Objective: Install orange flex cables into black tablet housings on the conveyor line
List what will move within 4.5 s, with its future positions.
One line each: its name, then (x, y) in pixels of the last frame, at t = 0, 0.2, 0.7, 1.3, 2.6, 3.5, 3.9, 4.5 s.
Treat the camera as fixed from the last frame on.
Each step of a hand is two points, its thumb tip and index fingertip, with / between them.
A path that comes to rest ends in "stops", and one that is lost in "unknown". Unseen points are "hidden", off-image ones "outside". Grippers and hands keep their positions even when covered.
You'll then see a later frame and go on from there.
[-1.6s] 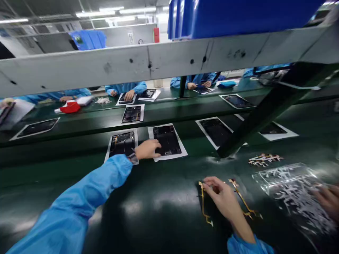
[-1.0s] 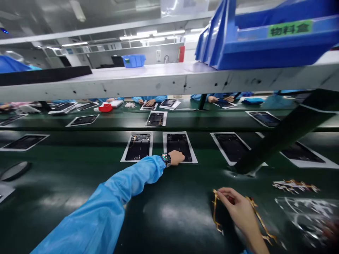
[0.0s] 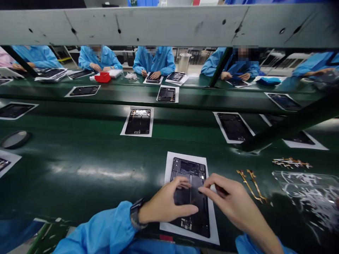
orange flex cable: (194, 188) (185, 180) (177, 171) stops
left hand: (195, 212)/(191, 184) (186, 194)/(186, 176) (171, 181)/(174, 178) (175, 182)/(178, 178) (176, 185)/(177, 184) (176, 186)/(178, 184) (176, 186)/(178, 185) (176, 194)/(179, 179)
right hand: (201, 186)/(203, 190) (186, 170)/(189, 173) (179, 161)/(179, 163) (177, 161)/(180, 159) (179, 163)/(180, 159) (179, 163)/(181, 158) (178, 163)/(181, 158) (191, 160)/(185, 161)

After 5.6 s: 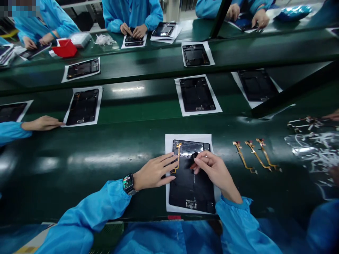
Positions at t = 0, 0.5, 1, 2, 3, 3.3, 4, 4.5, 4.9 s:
black tablet housing on white sheet: (192, 175) (192, 175) (192, 175) (192, 175) (192, 175) (190, 174) (144, 132) (113, 104) (113, 104)
black tablet housing on white sheet: (197, 95) (197, 95) (197, 95) (197, 95) (197, 95) (197, 95) (197, 95) (157, 101) (155, 99)
orange flex cable: (179, 157) (174, 158) (171, 157) (169, 158) (169, 161) (177, 160) (131, 125) (98, 100) (98, 100)
orange flex cable: (243, 158) (243, 158) (243, 158) (243, 158) (243, 158) (241, 156) (220, 155) (213, 145) (213, 145)
left hand: (174, 179)/(180, 165) (172, 178)/(176, 163) (172, 177)/(175, 164) (173, 178)/(175, 162) (178, 159)/(179, 145) (183, 139)/(182, 139) unknown
right hand: (195, 158)/(197, 161) (186, 171)/(182, 169) (177, 172)/(176, 171) (173, 173)/(173, 171) (196, 161)/(192, 160) (240, 142)/(241, 144) (232, 140)/(230, 140) (230, 140)/(229, 140) (230, 140)/(227, 139)

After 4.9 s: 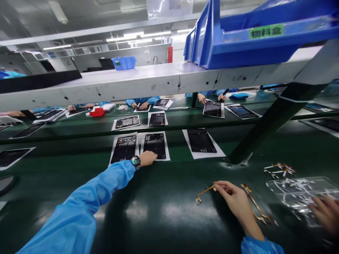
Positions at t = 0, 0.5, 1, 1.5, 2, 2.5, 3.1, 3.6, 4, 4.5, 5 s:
black tablet housing on white sheet: (155, 145) (175, 207) (183, 235) stops
orange flex cable: (204, 191) (228, 199) (182, 214) (165, 205) (167, 205) (167, 205) (168, 207) stops
left hand: (151, 159)/(154, 160) (177, 247)/(176, 246) outside/(175, 209) (158, 219)/(162, 217) (164, 220)/(167, 217) (164, 221)/(167, 219) (165, 226)/(168, 223) (165, 225)/(169, 222) (166, 228)/(169, 223) (164, 233)/(168, 219) (162, 241)/(166, 226)
right hand: (215, 185)/(215, 185) (230, 194)/(234, 192) (186, 213)/(184, 212) (166, 191)/(166, 194) (166, 193)/(169, 189) (165, 193)/(169, 188) (167, 193)/(170, 188) (166, 192)/(170, 187) (167, 192)/(170, 187) (178, 202)/(175, 204) (173, 225)/(171, 223)

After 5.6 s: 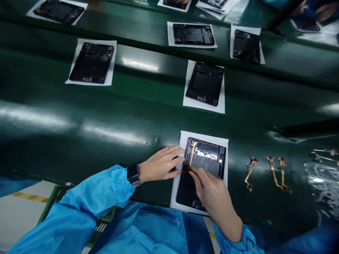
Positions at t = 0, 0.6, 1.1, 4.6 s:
black tablet housing on white sheet: (205, 83) (205, 83) (205, 83) (191, 166)
orange flex cable: (192, 155) (187, 155) (187, 155) (197, 56)
orange flex cable: (249, 174) (249, 174) (249, 174) (262, 173)
left hand: (181, 170)/(185, 161) (182, 174)/(186, 159) (183, 176)/(188, 159) (196, 200)/(193, 201)
right hand: (193, 173)/(191, 173) (191, 174)/(189, 170) (188, 174)/(184, 171) (294, 182)/(287, 175)

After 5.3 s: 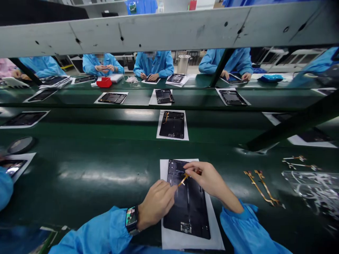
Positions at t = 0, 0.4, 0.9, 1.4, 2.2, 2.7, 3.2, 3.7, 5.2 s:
orange flex cable: (182, 181) (172, 173) (174, 173) (173, 174) (174, 173) (174, 173) (174, 173) (174, 172) (172, 175)
left hand: (174, 194)/(179, 189) (169, 184)/(172, 184) (171, 185)/(175, 182) (172, 185)/(175, 183) (172, 187)/(175, 185) (173, 189)/(175, 187) (173, 189)/(175, 187) (172, 194)/(176, 185) (169, 205)/(172, 193)
right hand: (186, 170)/(184, 171) (175, 163)/(173, 164) (174, 163)/(177, 160) (174, 166)/(176, 160) (175, 165)/(177, 160) (174, 165)/(177, 160) (174, 164)/(178, 160) (187, 162)/(181, 165) (172, 191)/(170, 188)

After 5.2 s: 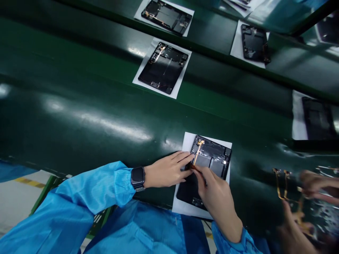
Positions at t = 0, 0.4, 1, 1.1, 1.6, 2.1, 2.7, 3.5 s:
black tablet housing on white sheet: (204, 174) (204, 174) (204, 174) (204, 174) (204, 174) (204, 174) (196, 175) (197, 70)
orange flex cable: (197, 154) (197, 154) (197, 154) (197, 153) (197, 153) (197, 155) (189, 160) hidden
orange flex cable: (278, 187) (278, 187) (278, 187) (278, 187) (278, 187) (278, 187) (254, 171) (237, 149)
left hand: (186, 180)/(191, 170) (186, 180)/(191, 170) (186, 180)/(191, 170) (186, 180)/(190, 171) (185, 181)/(192, 171) (188, 178)/(195, 171) (200, 139)/(198, 139) (236, 37)/(232, 27)
right hand: (197, 172)/(194, 168) (197, 172)/(192, 167) (196, 173)/(192, 168) (194, 171)/(190, 166) (198, 172)/(194, 169) (216, 167)/(210, 160) (273, 164)/(268, 164) (280, 168)/(268, 164)

